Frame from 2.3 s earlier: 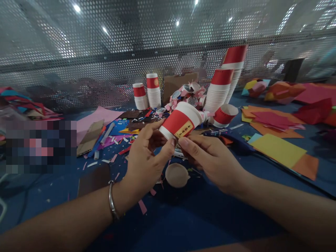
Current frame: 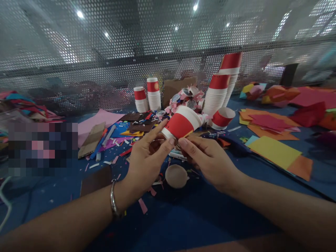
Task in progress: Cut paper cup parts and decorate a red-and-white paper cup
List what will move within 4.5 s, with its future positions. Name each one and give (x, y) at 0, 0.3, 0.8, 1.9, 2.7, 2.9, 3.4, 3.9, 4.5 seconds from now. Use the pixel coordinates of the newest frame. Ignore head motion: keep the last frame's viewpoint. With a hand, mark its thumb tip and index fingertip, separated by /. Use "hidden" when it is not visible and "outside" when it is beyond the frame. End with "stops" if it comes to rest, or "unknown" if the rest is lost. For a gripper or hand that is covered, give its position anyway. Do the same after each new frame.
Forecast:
left hand: (175, 139)/(170, 119) (175, 139)/(169, 121) (175, 137)/(171, 123) (177, 144)/(170, 122) (175, 134)/(176, 136) (174, 135)/(177, 129) (176, 137)/(174, 127) (179, 141)/(175, 125) (175, 136)/(173, 121)

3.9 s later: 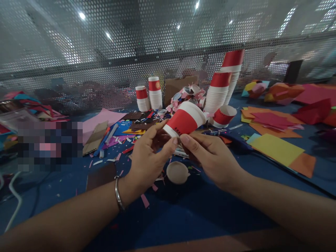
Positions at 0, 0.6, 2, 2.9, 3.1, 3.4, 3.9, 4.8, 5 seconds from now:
right hand: (180, 135)/(193, 155) (179, 136)/(190, 154) (180, 135)/(192, 155) (178, 135)/(192, 154) (178, 136)/(191, 154) (178, 136)/(190, 155) (179, 135)/(189, 153) (179, 132)/(186, 152) (179, 133)/(182, 151)

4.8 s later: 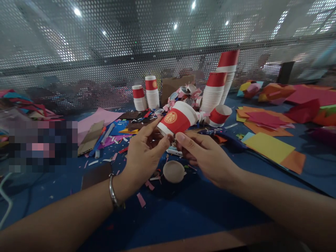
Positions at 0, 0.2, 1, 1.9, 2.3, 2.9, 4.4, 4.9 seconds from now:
left hand: (173, 136)/(168, 118) (175, 138)/(169, 120) (176, 137)/(168, 124) (177, 141)/(163, 129) (170, 131)/(162, 128) (170, 133)/(159, 129) (169, 144)/(161, 131) (169, 144)/(159, 130)

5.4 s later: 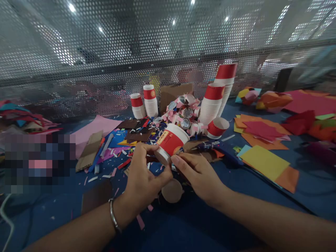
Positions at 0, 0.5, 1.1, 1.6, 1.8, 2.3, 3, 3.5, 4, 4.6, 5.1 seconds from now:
red-and-white paper cup: (172, 142) (175, 146) (192, 143) (189, 143) (189, 142) (226, 116) (225, 120) (225, 127) (225, 135) stops
white paper cup base: hidden hidden (152, 149) (152, 157) (154, 160) (154, 160) (158, 164) (159, 167) (162, 167) (161, 164) (163, 166)
small metal thread snips: hidden hidden (205, 130) (198, 131) (193, 131) (242, 112) (245, 114) (242, 115) (220, 133) (186, 161) (181, 172)
left hand: (167, 164)/(158, 149) (167, 165)/(159, 150) (158, 154)/(145, 138) (157, 162)/(146, 147) (159, 164)/(147, 148) (159, 165)/(148, 150) (158, 163)/(154, 152) (161, 165)/(157, 154) (163, 170)/(160, 155) (169, 171)/(160, 152) (170, 176)/(165, 156)
right hand: (171, 156)/(178, 173) (173, 154)/(183, 172) (196, 132)/(201, 134) (191, 135)/(190, 132) (191, 136)/(188, 133) (226, 115)/(230, 115) (232, 116)/(235, 117) (230, 117)/(234, 119) unknown

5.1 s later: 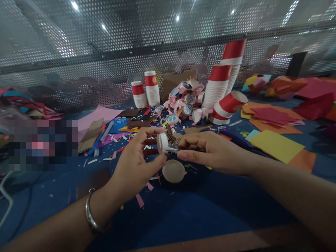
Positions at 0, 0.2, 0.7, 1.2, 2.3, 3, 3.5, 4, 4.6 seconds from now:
white paper cup base: (162, 143) (163, 144) (162, 145) (162, 145) (164, 147) (167, 169) (171, 174) (171, 181) (171, 182)
small metal thread snips: (181, 148) (181, 149) (180, 149) (179, 150) (180, 150) (189, 150) (186, 150) (185, 156) (182, 154)
left hand: (169, 153)/(164, 133) (169, 156)/(165, 134) (170, 161)/(166, 134) (169, 158)/(160, 135) (168, 161)/(166, 138) (180, 165)/(176, 172) (189, 172)/(180, 176) (185, 174)/(181, 185) (189, 183)/(179, 187)
right hand: (175, 159)/(181, 159) (174, 159)/(185, 162) (174, 160)/(190, 163) (175, 162)/(192, 166) (179, 152)/(196, 163) (173, 164)/(181, 159) (176, 170)/(184, 165) (175, 178)/(180, 169) (177, 178)/(185, 170)

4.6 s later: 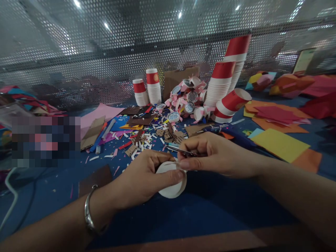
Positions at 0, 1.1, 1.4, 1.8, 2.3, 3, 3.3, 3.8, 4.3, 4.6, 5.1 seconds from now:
white paper cup base: (171, 179) (172, 182) (175, 185) (170, 165) (166, 161) (170, 164) (170, 164) (169, 164) (168, 165) (167, 165) (170, 168)
small metal thread snips: (182, 151) (182, 151) (184, 151) (184, 143) (181, 147) (182, 154) (182, 152) (182, 150) (182, 150) (182, 150) (184, 153)
left hand: (189, 180)/(179, 185) (186, 175)/(176, 187) (190, 178)/(180, 191) (182, 159)/(181, 164) (178, 159)/(173, 162) (184, 162)/(175, 170) (184, 162)/(179, 166) (177, 154)/(175, 162) (177, 155)/(174, 163) (178, 155)/(176, 162) (178, 158)/(177, 166)
right hand: (177, 174)/(185, 167) (176, 178)/(180, 168) (180, 172)/(183, 168) (177, 152)/(177, 155) (178, 154)/(177, 153) (179, 164)/(181, 161) (179, 164)/(185, 164) (179, 159)/(184, 163) (180, 160)/(187, 164) (179, 161)/(187, 164) (182, 164)/(184, 165)

